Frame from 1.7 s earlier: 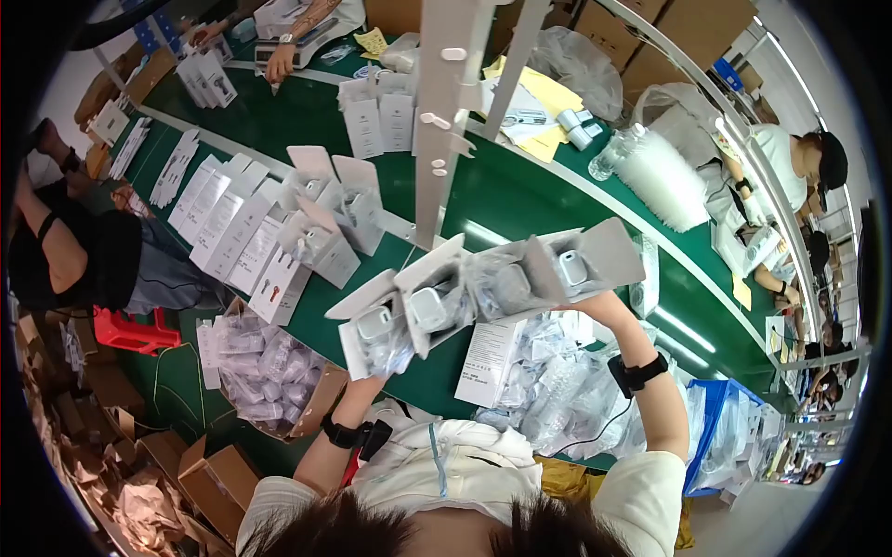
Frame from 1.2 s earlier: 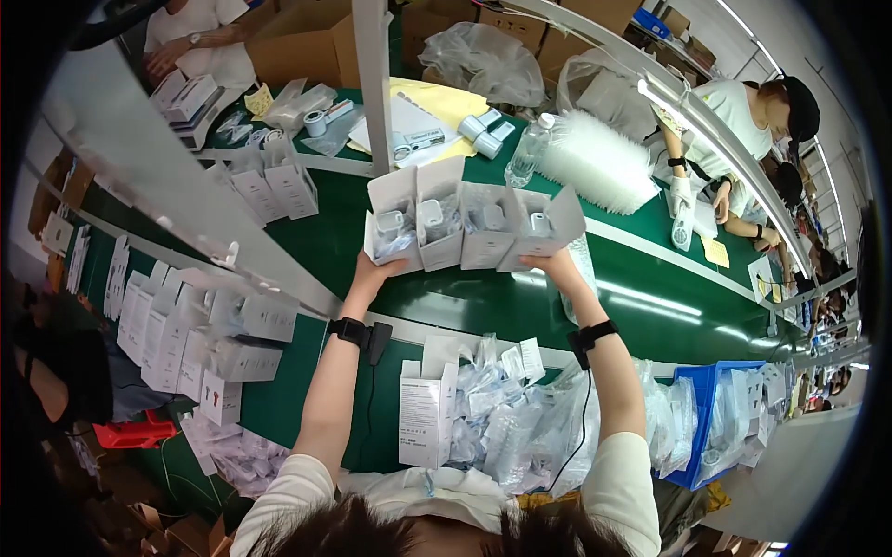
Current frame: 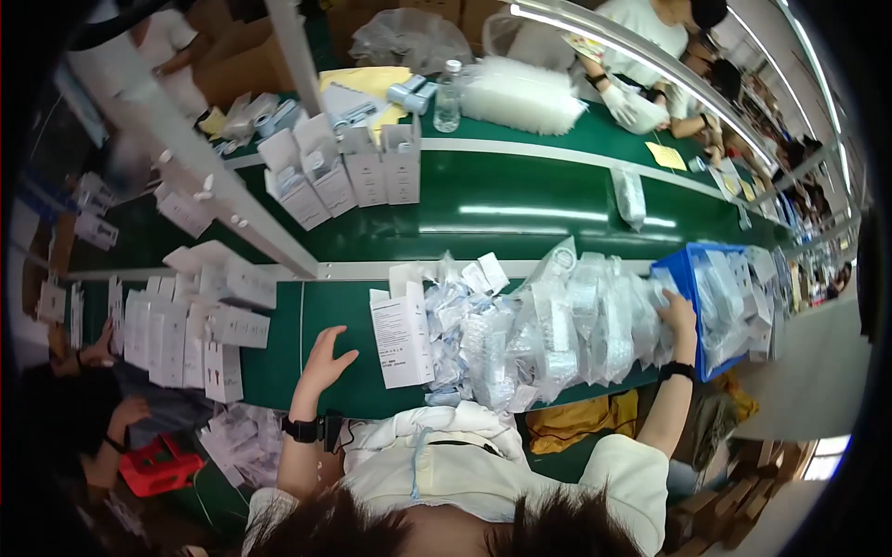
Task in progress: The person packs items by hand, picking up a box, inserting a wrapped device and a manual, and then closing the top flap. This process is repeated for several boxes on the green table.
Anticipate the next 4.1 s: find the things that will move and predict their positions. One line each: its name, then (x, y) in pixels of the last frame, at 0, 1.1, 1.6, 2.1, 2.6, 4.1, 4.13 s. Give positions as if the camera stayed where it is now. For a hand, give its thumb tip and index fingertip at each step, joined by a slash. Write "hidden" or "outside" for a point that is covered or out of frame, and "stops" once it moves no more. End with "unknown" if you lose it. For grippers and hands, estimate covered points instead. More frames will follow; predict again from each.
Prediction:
bunch of three open white boxes: (230, 295) (230, 295) (246, 293) (253, 310) (303, 344) (336, 166) (336, 166)
plastic-wrapped device: (629, 196) (629, 196) (629, 196) (629, 196) (629, 196) (532, 196) (531, 192)
left hand: (354, 353)/(342, 327) (185, 328)/(180, 318) (212, 291)/(225, 280) (214, 319)/(221, 309) (279, 360)/(277, 346) (328, 349)/(325, 335) (313, 357)/(305, 339)
right hand: (659, 312)/(666, 289) (308, 354)/(309, 323) (274, 282)/(278, 267) (286, 296)/(285, 284) (350, 322)/(346, 304) (514, 183)/(532, 158) (511, 181)/(527, 155)

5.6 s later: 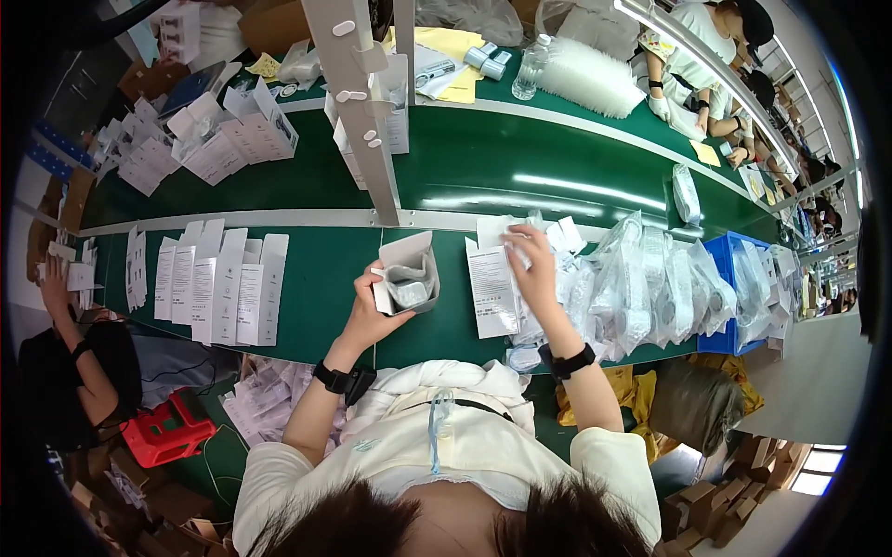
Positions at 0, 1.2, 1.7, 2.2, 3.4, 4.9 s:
white product box: (407, 278) (408, 284) (403, 279) (395, 280) (394, 278) (325, 139)
small bagged accessory: hidden (495, 208) (494, 236) (401, 290) (407, 288) hidden
white product box: (259, 295) (259, 295) (259, 295) (259, 295) (271, 283) (435, 226)
plastic-wrapped device: (686, 195) (686, 195) (686, 195) (686, 195) (686, 195) (548, 137)
left hand: (414, 315)/(379, 277) (401, 294)/(394, 291) (394, 277)/(387, 273) (391, 274)/(382, 274) (288, 304)/(267, 265) (439, 272)/(418, 232)
right hand: (502, 260)/(503, 241) (509, 229)/(512, 207) (506, 247)/(498, 227) (424, 321)/(406, 310) (418, 303)/(437, 236) (572, 140)/(579, 125)

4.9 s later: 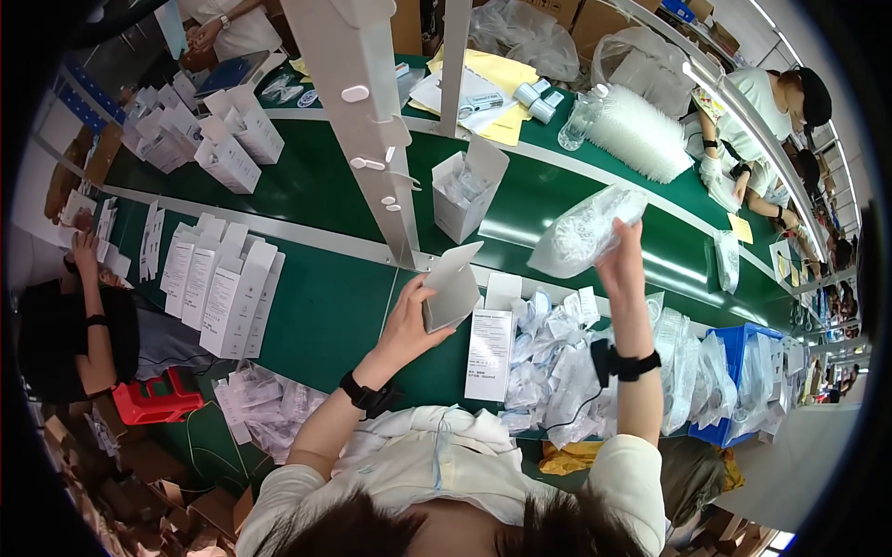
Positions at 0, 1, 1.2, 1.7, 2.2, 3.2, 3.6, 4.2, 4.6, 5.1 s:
white product box: (450, 290) (397, 345) (387, 348) (384, 356) (393, 330) (562, 190) stops
plastic-wrapped device: (585, 231) (372, 388) (354, 388) hidden hidden hidden hidden hidden hidden hidden
small bagged accessory: hidden (543, 311) (534, 301) (402, 338) (405, 320) hidden hidden hidden hidden hidden
white product box: (259, 304) (259, 304) (259, 304) (259, 304) (250, 295) (387, 372) (398, 366) (451, 317) (455, 311) (433, 324)
plastic-wrapped device: (726, 260) (726, 260) (726, 260) (726, 260) (726, 260) (726, 260) (674, 230) (638, 248) (551, 299) (447, 388)
left hand: (447, 331)/(432, 291) (405, 353)/(392, 327) (399, 337)/(391, 330) (396, 315)/(390, 312) (249, 300)/(232, 260) (380, 363)/(382, 336) (386, 369)/(377, 336) (438, 371)/(433, 314) (459, 345)/(436, 312) (430, 354)/(400, 325)
right hand: (610, 220)/(621, 200) (547, 303)/(544, 289) (553, 295)/(554, 284) (417, 355)/(405, 345) (418, 342)/(448, 270) (594, 280)/(606, 266) (664, 257)/(684, 242) (625, 246)/(648, 224) (543, 256)/(565, 234) (527, 302)/(535, 283)

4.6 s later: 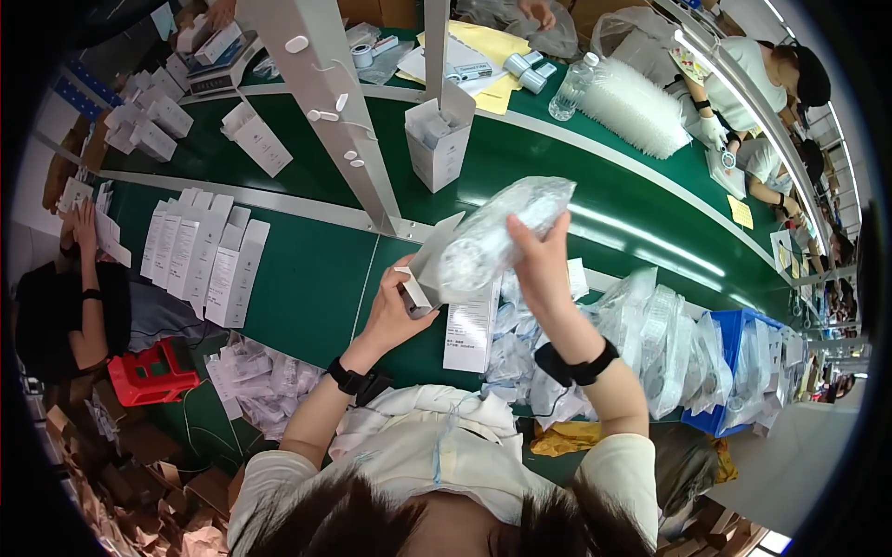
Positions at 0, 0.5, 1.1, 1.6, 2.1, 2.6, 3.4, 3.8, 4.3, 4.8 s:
white product box: (425, 272) (402, 285) (375, 288) (373, 290) (515, 192) (589, 161) (525, 175) stops
plastic-wrapped device: (499, 237) (392, 308) (339, 315) hidden hidden hidden hidden hidden hidden hidden
small bagged accessory: hidden hidden (557, 257) (393, 290) hidden hidden hidden hidden hidden hidden
white product box: (470, 330) (470, 330) (470, 330) (470, 330) (470, 330) (485, 318) (434, 294) (431, 294) (413, 290) (397, 312)
plastic-wrapped device: hidden hidden hidden hidden hidden hidden (641, 337) (581, 324) (421, 292) (405, 311)
left hand: (436, 311)/(410, 276) (406, 321)/(374, 289) (386, 310)/(380, 289) (378, 283)/(370, 280) (465, 263)/(444, 224) (505, 306)/(491, 249) (424, 329)/(425, 290) (430, 328)/(409, 294) (417, 330)/(389, 294) (399, 339)/(394, 320)
right hand: (518, 215)/(545, 195) (507, 268)/(515, 248) (565, 258)/(572, 240) (407, 322)/(394, 305) (545, 221)/(593, 180) (582, 191)/(619, 171) (616, 353)/(654, 337) (599, 331)/(656, 317) (442, 317)/(445, 294) (526, 272)/(533, 252)

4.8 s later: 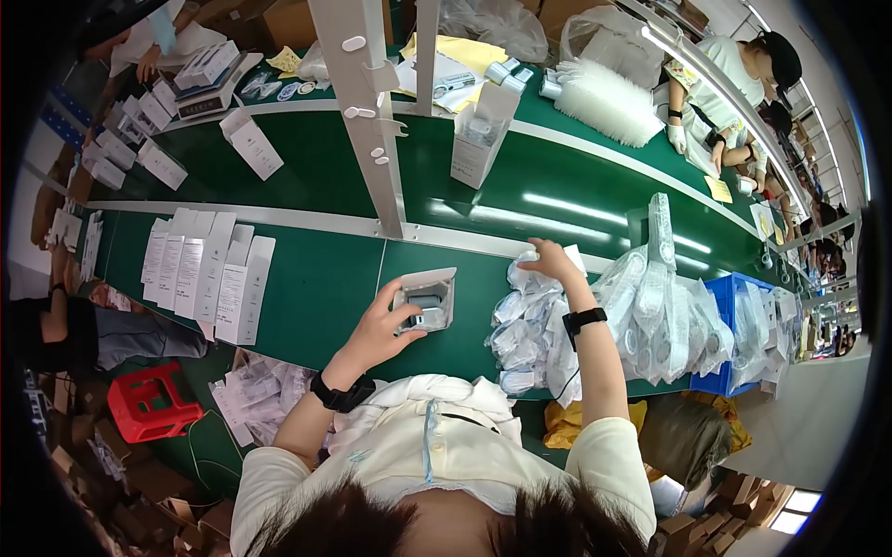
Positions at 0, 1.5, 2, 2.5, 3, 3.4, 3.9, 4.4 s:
white product box: (425, 301) (407, 308) (420, 306) (505, 153) (316, 144) stops
small bagged accessory: (530, 269) (418, 312) (433, 314) (503, 167) hidden hidden hidden hidden
white product box: (243, 292) (243, 292) (247, 284) (366, 323) (372, 334) (451, 248) (465, 259) (432, 291)
plastic-wrapped device: (661, 228) (661, 228) (661, 228) (661, 228) (599, 208) (597, 178) (512, 239) (432, 298)
left hand: (421, 333)/(415, 314) (419, 288)/(411, 287) (265, 295)/(240, 259) (363, 353)/(350, 301) (381, 343)/(372, 298) (446, 303)/(438, 256) (477, 293)/(442, 260) (429, 330)/(403, 293)
right hand: (526, 263)/(531, 244) (445, 328)/(430, 318) (435, 333)/(458, 270) (487, 190)/(525, 150) (586, 217)/(595, 191) (595, 175)/(622, 147) (500, 241)/(548, 228) (576, 246)/(578, 228)

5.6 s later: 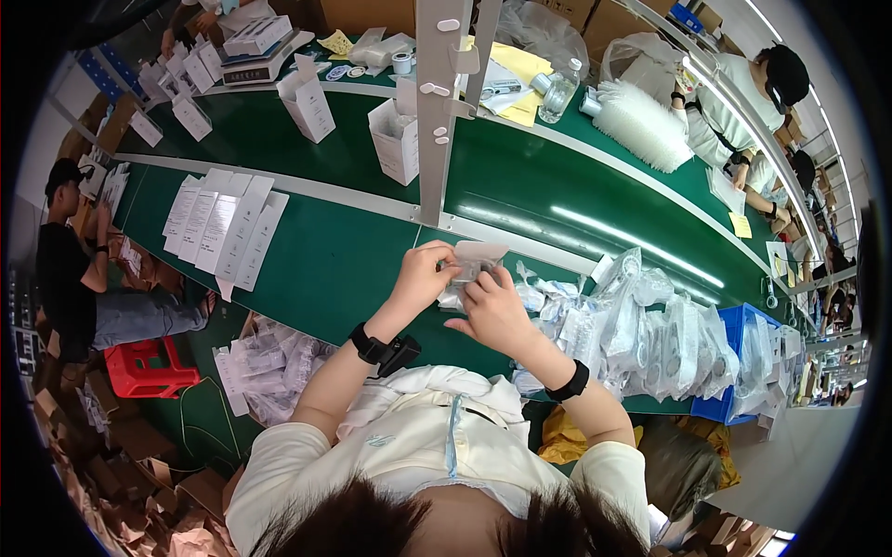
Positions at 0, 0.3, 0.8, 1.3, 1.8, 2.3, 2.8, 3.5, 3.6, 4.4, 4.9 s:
white product box: (471, 276) (457, 273) (532, 177) (550, 126) stops
white product box: (259, 244) (259, 244) (248, 229) (384, 301) (395, 296) (510, 259) (491, 246) (466, 272) (462, 280) (477, 282) (481, 283)
plastic-wrapped device: hidden hidden hidden (624, 270) (622, 271) (650, 249) (559, 244) (473, 280) (467, 287) hidden hidden
small bagged accessory: hidden hidden hidden hidden hidden hidden hidden hidden (523, 290) (479, 310) (477, 292)
left hand: (457, 270)/(451, 264) (350, 244)/(335, 215) (257, 265)/(235, 222) (386, 317)/(371, 262) (400, 302)/(390, 253) (497, 298)/(499, 255) (506, 286)/(481, 255) (469, 310)/(445, 271) (459, 316)/(444, 274) (463, 281)/(454, 275) (463, 295)/(464, 276)
right hand: (460, 315)/(465, 296) (473, 316)/(482, 274) (521, 223)/(559, 193) (561, 217)/(575, 190) (603, 304)/(590, 297) (653, 250)/(666, 232) (578, 249)/(596, 237) (505, 278)/(515, 256) (519, 279)/(529, 261) (477, 310)/(480, 295) (467, 326)/(497, 271)

